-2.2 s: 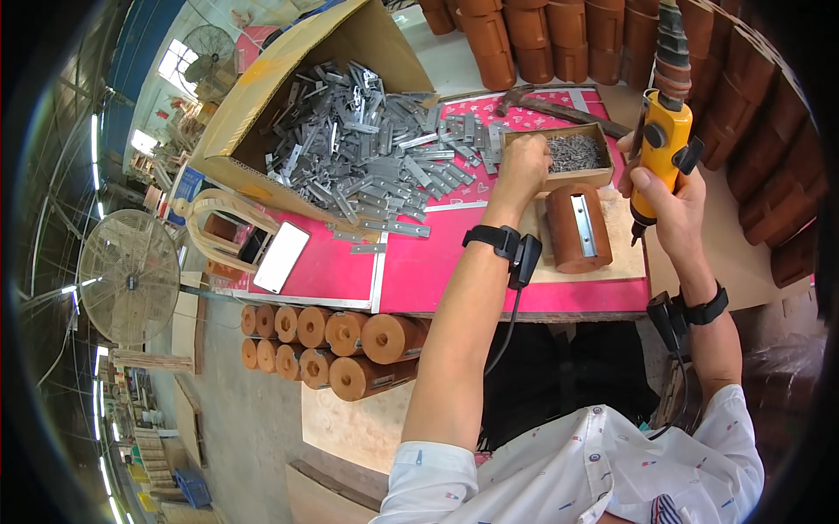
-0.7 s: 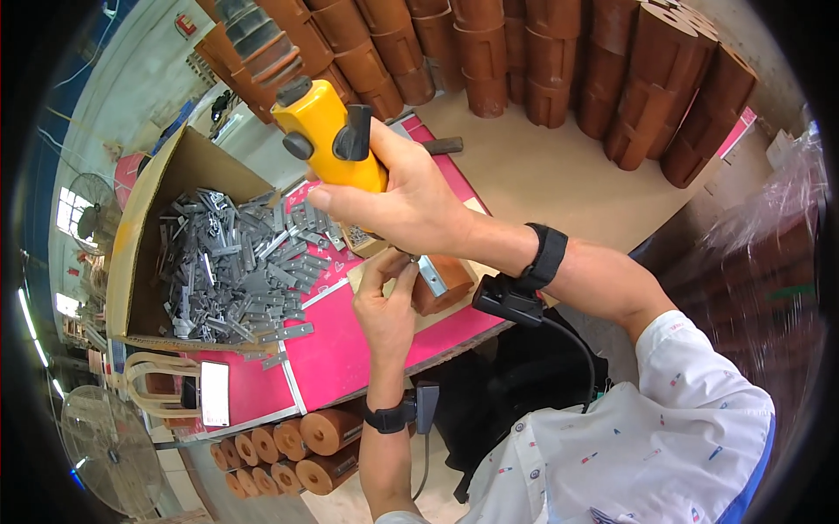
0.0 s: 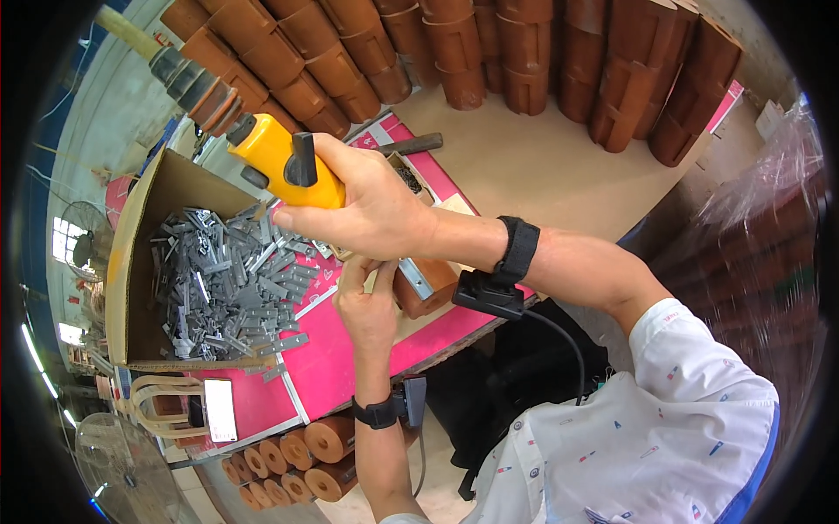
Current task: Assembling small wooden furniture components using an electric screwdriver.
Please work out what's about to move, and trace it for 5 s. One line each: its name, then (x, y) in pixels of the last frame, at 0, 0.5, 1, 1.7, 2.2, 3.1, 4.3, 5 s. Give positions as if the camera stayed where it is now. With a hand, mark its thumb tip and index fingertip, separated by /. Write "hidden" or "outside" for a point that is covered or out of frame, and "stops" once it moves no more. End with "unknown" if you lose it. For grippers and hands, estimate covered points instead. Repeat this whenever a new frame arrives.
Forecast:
yellow electric screwdriver: (291, 166) (296, 168) (293, 171) (295, 177) (296, 185) (311, 181) (350, 161) (313, 158)
left hand: (391, 260)/(379, 247) (391, 259)/(378, 252) (394, 257)/(380, 253) (399, 265)/(380, 259) (444, 303)/(385, 253) (427, 298)/(378, 251) (357, 202)/(353, 202) (392, 295)/(381, 276)
right hand: (280, 223)/(291, 170) (286, 224)/(298, 170) (285, 226)/(292, 166) (296, 238)/(296, 168) (300, 246)/(293, 167) (312, 242)/(306, 167) (334, 205)/(337, 167) (293, 228)/(300, 171)

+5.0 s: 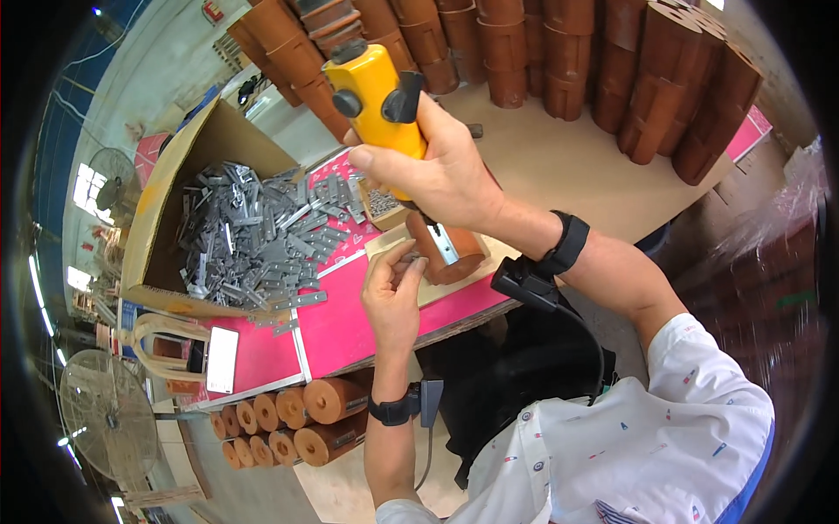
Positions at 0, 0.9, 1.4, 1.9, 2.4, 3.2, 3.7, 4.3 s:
yellow electric screwdriver: (380, 107) (366, 130) (370, 139) (365, 150) (370, 155) (371, 156) (423, 142) (488, 130)
wooden cylinder with metal bracket: (444, 248) (444, 248) (444, 248) (449, 265) hidden hidden (454, 244) (459, 236)
left hand: (419, 262)/(412, 242) (437, 251)/(425, 237) (437, 250)/(425, 246) (448, 271)/(421, 234) (474, 272)/(445, 236) (475, 272)/(441, 236) (483, 268)/(426, 204) (487, 265)/(462, 197)
right hand: (353, 161)/(365, 119) (348, 185)/(362, 134) (357, 196)/(366, 134) (354, 209)/(361, 140) (358, 219)/(367, 129) (362, 220)/(368, 134) (399, 187)/(395, 147) (467, 155)/(458, 128)

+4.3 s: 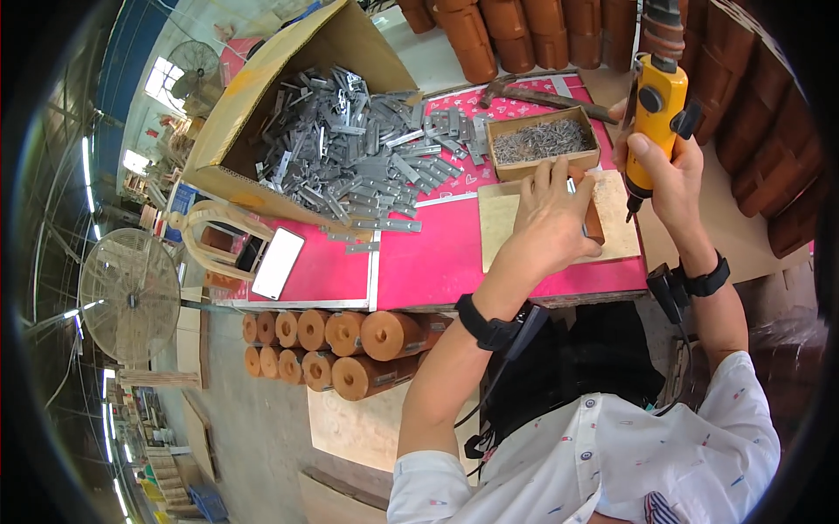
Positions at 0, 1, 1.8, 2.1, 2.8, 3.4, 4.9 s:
yellow electric screwdriver: (654, 124) (657, 142) (653, 150) (655, 151) (631, 156) (746, 154) (744, 152)
wooden cylinder with metal bracket: (581, 212) (570, 223) (428, 381) (425, 368) stops
brown wooden cylinder: hidden hidden hidden hidden (702, 8) outside (693, 39)
brown wooden cylinder: (658, 50) (658, 50) (658, 50) (658, 50) (658, 50) (655, 50) (656, 98)
brown wooden cylinder: (649, 88) (649, 88) (649, 88) (649, 88) (649, 88) (650, 90) (648, 144)
left hand: (595, 250)/(592, 175) (578, 262)/(546, 181) (415, 395)/(419, 383) (413, 375)/(418, 374) (459, 376)/(454, 362) (649, 101)/(606, 63) (673, 167)/(643, 115)
right hand: (629, 139)/(625, 109) (634, 162)/(633, 139) (636, 163)/(630, 140) (642, 161)/(637, 137) (612, 193)/(625, 130) (729, 180)/(741, 123) (729, 185)/(740, 132)

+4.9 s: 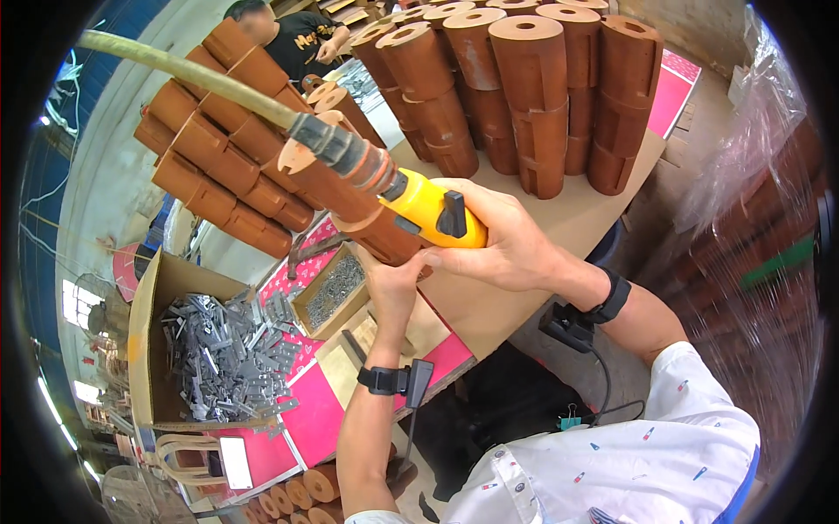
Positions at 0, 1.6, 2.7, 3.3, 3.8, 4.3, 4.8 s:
yellow electric screwdriver: (437, 212) (462, 250) (370, 327) (510, 294) (500, 316) (387, 309) (361, 305)
brown wooden cylinder: (530, 63) (521, 66) (417, 170) (387, 198) (368, 223) (323, 363) (361, 346)
brown wooden cylinder: (539, 134) (532, 138) (459, 240) hidden hidden (452, 224) (452, 224)
brown wooden cylinder: (541, 177) (545, 176) (481, 277) hidden hidden hidden (453, 283)
brown wooden cylinder: (319, 168) (343, 171) stops
brown wooden cylinder: (363, 215) (387, 232) stops
brown wooden cylinder: (396, 245) hidden (410, 267) stops
left hand: (429, 244)/(381, 220) (559, 170)/(500, 139) (475, 312)/(438, 277) (481, 224)/(360, 165) (484, 218)/(327, 172) (351, 347)/(304, 332) (365, 331)/(337, 323)
right hand: (434, 264)/(423, 195) (469, 295)/(451, 217) (378, 374)/(355, 301) (483, 368)/(464, 285) (488, 387)/(466, 266) (386, 363)/(372, 316) (359, 351)/(344, 305)

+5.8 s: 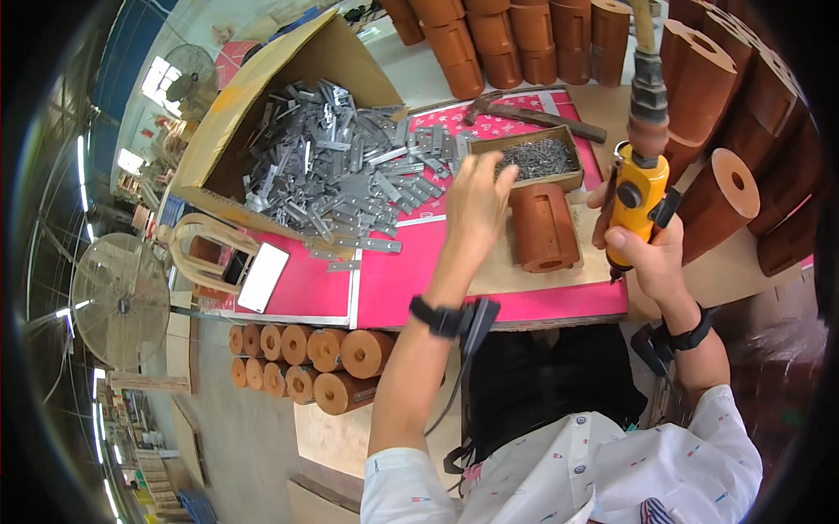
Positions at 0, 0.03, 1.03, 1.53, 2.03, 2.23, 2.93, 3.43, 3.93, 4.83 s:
silver metal bracket: hidden hidden hidden hidden hidden hidden (397, 181) (541, 240) (566, 242) (541, 227)
left hand: (520, 178)/(494, 162) (512, 166)/(489, 152) (511, 174)/(508, 172) (513, 176)/(508, 172) (431, 158)/(422, 147) (385, 189)/(367, 181) (392, 191)/(380, 170) (536, 278)/(528, 249) (543, 276)/(549, 249) (546, 260)/(544, 239)

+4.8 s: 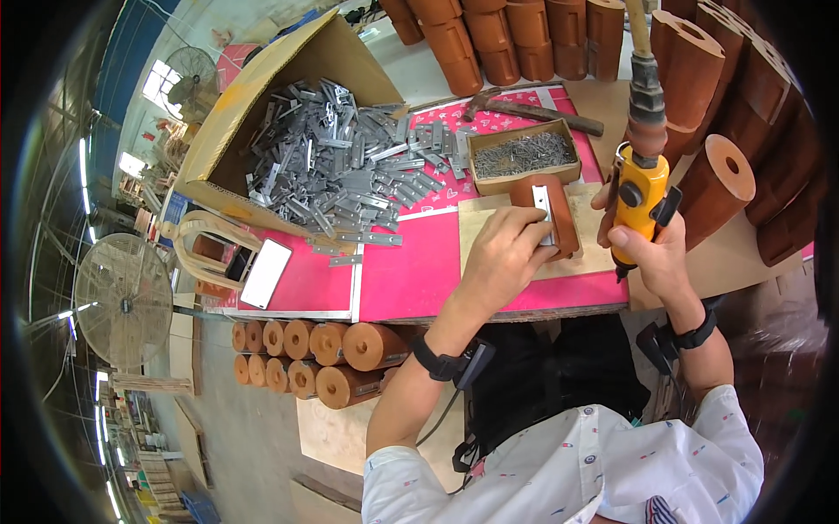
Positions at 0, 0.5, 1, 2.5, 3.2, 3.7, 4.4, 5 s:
yellow electric screwdriver: (640, 203) (636, 201) (626, 193) (590, 111) (562, 72) (531, 59) (528, 62) (508, 65)
brown wooden cylinder: (545, 216) (545, 216) (549, 214) (583, 213) stops
silver metal bracket: (543, 214) (552, 232) (548, 211) (555, 217) stops
left hand: (549, 249)/(547, 227) (558, 281)/(560, 262) (545, 249)/(529, 174) (492, 156)/(491, 154) (527, 214)/(526, 201) (537, 214)/(530, 189) (535, 213)/(530, 191) (527, 199)/(524, 184)
right hand: (610, 234)/(610, 189) (610, 230)/(609, 193) (599, 227)/(601, 176) (564, 151)/(571, 111) (538, 114)/(541, 77) (502, 101)/(508, 69) (499, 104)/(512, 71) (484, 101)/(505, 65)

